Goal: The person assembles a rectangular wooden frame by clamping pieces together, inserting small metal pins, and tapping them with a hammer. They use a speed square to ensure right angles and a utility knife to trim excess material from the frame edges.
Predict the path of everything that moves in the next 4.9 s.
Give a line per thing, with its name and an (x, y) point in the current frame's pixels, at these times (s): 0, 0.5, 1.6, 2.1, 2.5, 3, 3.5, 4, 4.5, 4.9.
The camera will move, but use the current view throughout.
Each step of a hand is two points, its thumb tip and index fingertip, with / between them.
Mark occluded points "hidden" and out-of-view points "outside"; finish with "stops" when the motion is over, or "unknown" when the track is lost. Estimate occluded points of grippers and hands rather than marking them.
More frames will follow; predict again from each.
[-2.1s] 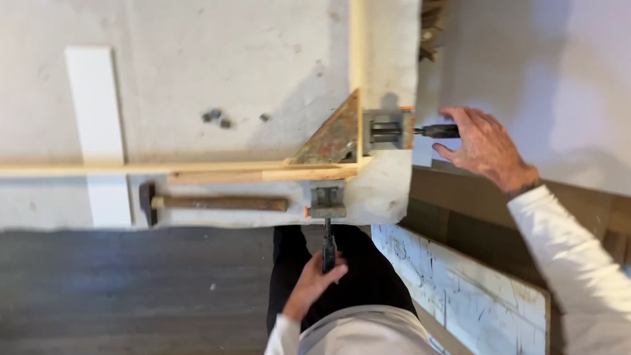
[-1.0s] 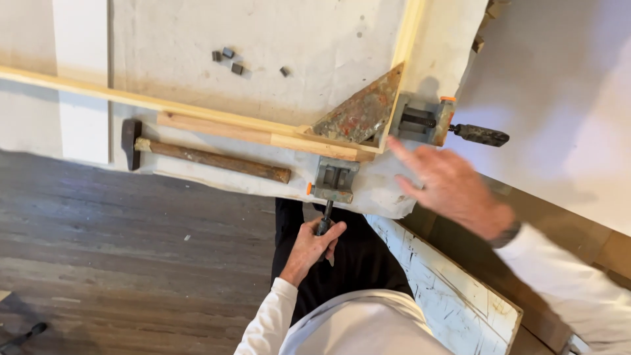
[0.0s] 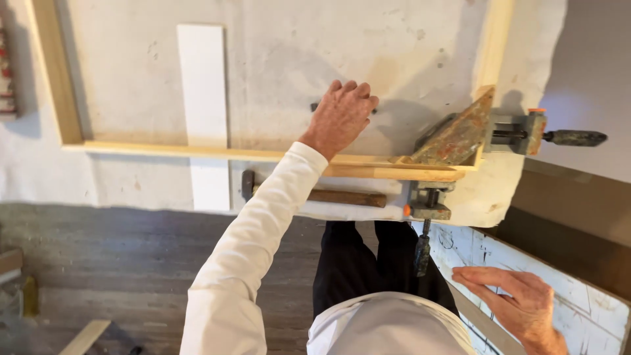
small metal V-pin: hidden (398, 129) hidden (427, 252) (415, 242) (401, 231) (353, 193) (328, 214) (391, 297) outside
small metal V-pin: hidden hidden hidden hidden hidden hidden (383, 148) (363, 109) stops
left hand: (361, 116)/(367, 109) (402, 138)/(404, 128) (422, 266)/(431, 260) (421, 285)/(431, 283) (415, 249)/(417, 233) (389, 225)/(400, 225) (345, 198)/(353, 195) (320, 215)/(335, 212) (379, 307)/(384, 300) outside
right hand: (458, 280)/(461, 274) (440, 237)/(435, 222) (432, 268)/(443, 221) (420, 270)/(445, 231) (415, 250)/(452, 222) (402, 235)/(434, 198) (381, 153)/(378, 144) (358, 122)/(355, 116) (397, 300)/(406, 291) outside

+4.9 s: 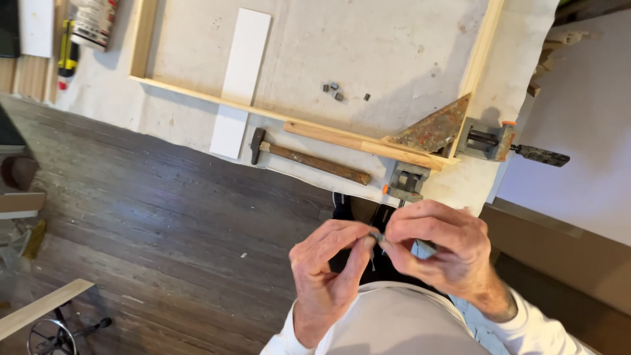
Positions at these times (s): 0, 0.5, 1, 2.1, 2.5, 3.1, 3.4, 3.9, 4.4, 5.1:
wooden-handled hammer: (306, 160) (306, 160) (306, 160) (306, 160) (306, 160) (306, 160) (306, 160) (299, 156) (365, 140) (471, 115)
small metal V-pin: (378, 238) (349, 287) (353, 302) (346, 300) (357, 312) (309, 271) (298, 251) (282, 206) (356, 184) (450, 156)
left hand: (368, 236)/(372, 233) (341, 292)/(351, 283) (345, 308)/(343, 305) (342, 299)/(353, 292) (355, 316)/(361, 305) (309, 272)/(306, 273) (296, 255)/(294, 254) (278, 208)/(281, 204) (375, 192)/(377, 191) (446, 158)/(445, 155)
right hand: (382, 235)/(391, 237) (369, 299)/(361, 284) (367, 299)/(357, 298) (351, 316)/(356, 311) (366, 307)/(369, 311) (319, 269)/(309, 254) (304, 252)/(302, 237) (309, 178)/(307, 153) (409, 195)/(406, 182) (454, 155)/(470, 152)

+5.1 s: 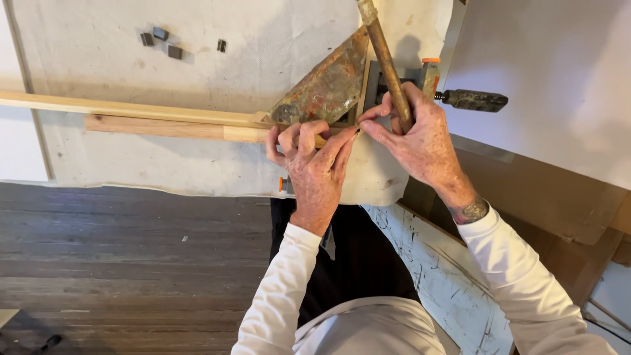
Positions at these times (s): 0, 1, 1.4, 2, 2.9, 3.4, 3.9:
wooden-handled hammer: (383, 54) (384, 62) (382, 61) (453, 80) (433, 191) (399, 171) (406, 173)
right hand: (365, 124)/(385, 117) (368, 123)/(385, 115) (368, 124)/(387, 116) (422, 137)/(422, 131) (439, 251)/(438, 218) (415, 233)/(416, 202) (417, 233)/(422, 203)

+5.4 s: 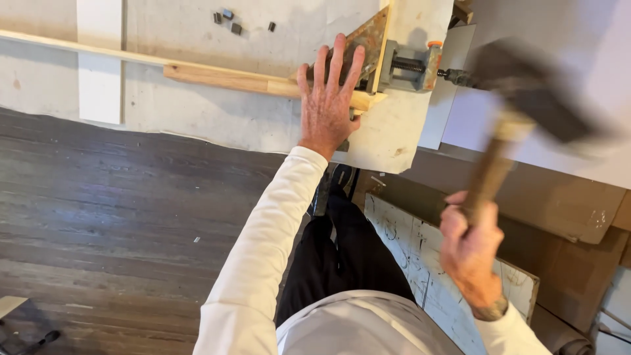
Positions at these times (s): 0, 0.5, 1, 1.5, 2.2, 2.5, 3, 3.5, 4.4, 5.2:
wooden-handled hammer: (503, 148) (405, 138) (423, 125) (405, 137) (404, 137) (436, 159) (450, 144) (454, 154) (182, 119) (204, 118)
left hand: (357, 118)/(359, 49) (360, 120)/(359, 49) (359, 117)/(360, 49) (361, 120)/(360, 49) (363, 119)/(358, 49) (362, 123)/(362, 52) (371, 125)/(362, 52) (386, 138)/(363, 111) (247, 202)/(248, 186) (344, 180)/(326, 197)
right hand: (459, 212)/(453, 200) (418, 198)/(419, 196) (434, 188)/(432, 185) (424, 196)/(422, 190) (421, 196)/(424, 197) (429, 198)/(435, 184) (446, 206)/(441, 208) (463, 206)/(452, 207) (215, 138)/(212, 113) (432, 99)/(472, 92)

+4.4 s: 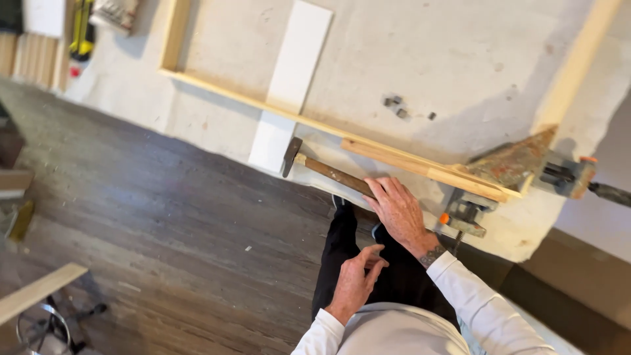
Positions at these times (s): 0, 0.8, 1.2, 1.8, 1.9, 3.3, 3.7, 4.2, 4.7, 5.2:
wooden-handled hammer: (335, 175) (380, 174) stops
rectangular wooden frame: (325, 129) (325, 129) (325, 129) (325, 129) (325, 129) (325, 129) (325, 129) (325, 129) (325, 129) (345, 140)
paint-stained triangular plate: (515, 163) (515, 163) (515, 163) (515, 163) (515, 163) (515, 163) (515, 163) (524, 159) (486, 106) (474, 109)
black clamp screw handle: (613, 195) (609, 193) (593, 197) (595, 196) (617, 201) (626, 201) outside outside outside outside
black clamp screw handle: hidden (441, 258) (439, 258) (442, 268) (443, 264) (431, 275) (441, 272) (457, 268) stops
left hand: (383, 262)/(384, 247) (465, 255)/(446, 269) (462, 259)/(443, 265) (464, 263)/(455, 266) (460, 272)/(442, 261) (427, 271)/(450, 282) (536, 212)/(495, 171) (520, 187)/(515, 137) (484, 133)/(487, 88) (497, 185)/(474, 172)
right hand: (364, 199)/(368, 179) (579, 207)/(629, 212) (580, 205)/(613, 209) (569, 202)/(598, 198) (623, 180)/(597, 204) (625, 211)/outside outside/(624, 192) outside outside (573, 112)/(588, 107)

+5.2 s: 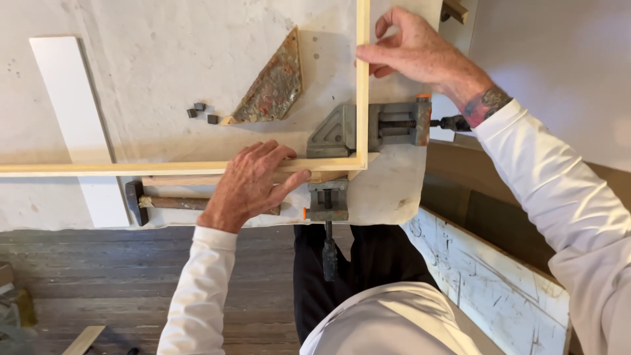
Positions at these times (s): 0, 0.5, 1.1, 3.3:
rectangular wooden frame: (173, 169) (165, 168) (160, 160) outside
left hand: (308, 174)/(291, 163) (286, 175)/(283, 163) (297, 162)/(297, 147) outside
right hand: (362, 54)/(376, 41) (354, 51)/(374, 44) (368, 27)/(387, 22) unknown

